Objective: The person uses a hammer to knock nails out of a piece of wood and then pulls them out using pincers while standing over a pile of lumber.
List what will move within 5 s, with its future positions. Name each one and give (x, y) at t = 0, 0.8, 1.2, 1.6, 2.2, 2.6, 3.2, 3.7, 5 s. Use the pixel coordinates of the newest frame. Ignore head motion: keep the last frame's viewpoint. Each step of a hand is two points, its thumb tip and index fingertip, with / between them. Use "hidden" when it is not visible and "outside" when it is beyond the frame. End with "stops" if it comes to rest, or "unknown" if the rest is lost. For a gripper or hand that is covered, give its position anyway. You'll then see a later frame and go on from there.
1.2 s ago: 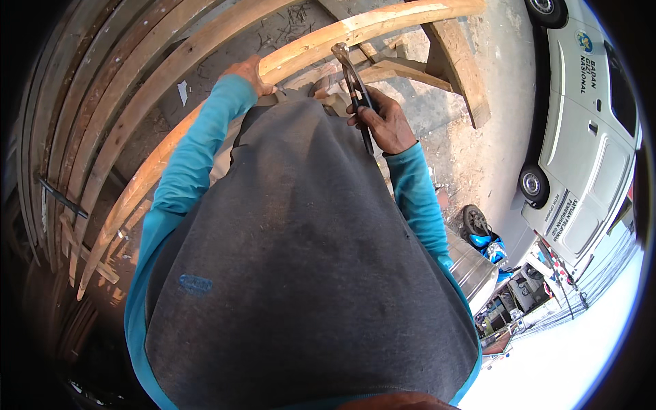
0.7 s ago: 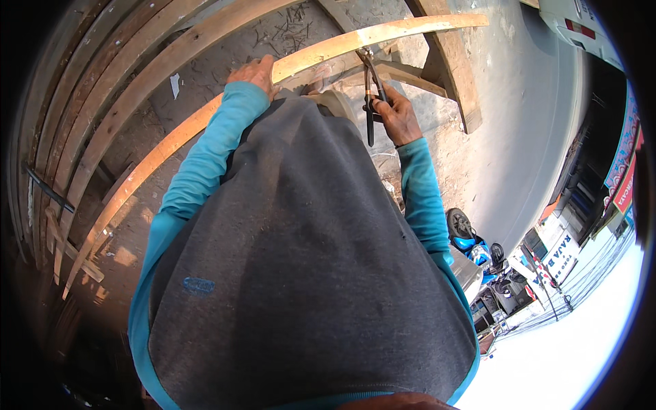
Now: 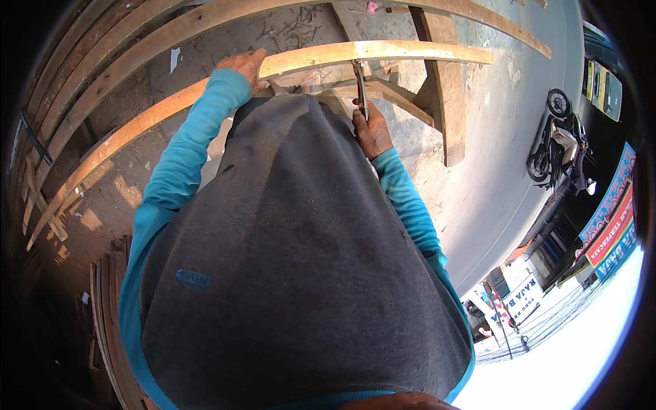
metal pincers: (361, 88) (390, 90) (338, 103) (332, 102) (339, 91) (356, 74) (305, 112) (299, 108) (315, 96)
long pale wooden plank: (279, 64) (271, 68) (245, 72) (237, 73) (225, 78) (215, 84) (211, 87) (206, 89) (188, 95)
left hand: (263, 83)/(258, 62) (254, 89)/(253, 50) (179, 116)/(168, 77) (178, 114)/(170, 87) (171, 116)/(164, 92) (167, 120)/(161, 96) (177, 113)/(173, 95) (177, 110)/(173, 92) (163, 123)/(154, 90)
right hand: (356, 114)/(356, 102) (401, 104)/(395, 93) (344, 126)/(341, 108) (331, 124)/(331, 107) (339, 109)/(344, 105) (383, 79)/(371, 66) (306, 131)/(306, 109) (297, 124)/(298, 110) (306, 113)/(312, 114)

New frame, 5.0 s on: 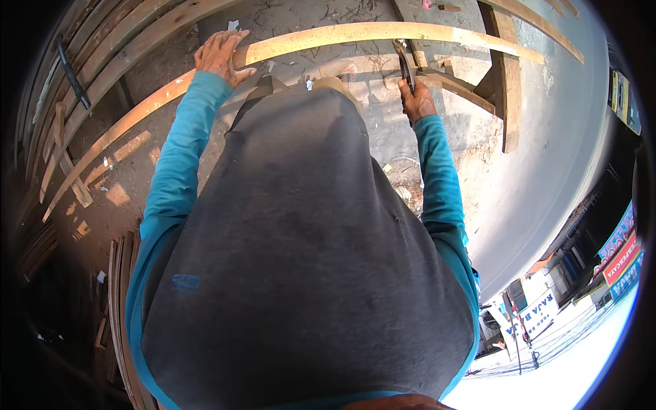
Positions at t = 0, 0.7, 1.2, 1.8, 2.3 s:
metal pincers: (406, 68) (332, 98) (362, 88) (352, 78) (367, 78)
long pale wooden plank: (282, 44) (247, 50) (246, 54) (252, 51) (255, 52)
left hand: (246, 70)/(244, 32) (160, 110)/(155, 82) (177, 102)/(171, 70) stops
right hand: (398, 82)/(400, 85) (335, 111)/(330, 95) (364, 102)/(365, 83) (356, 93)/(350, 83) (360, 89)/(361, 89)

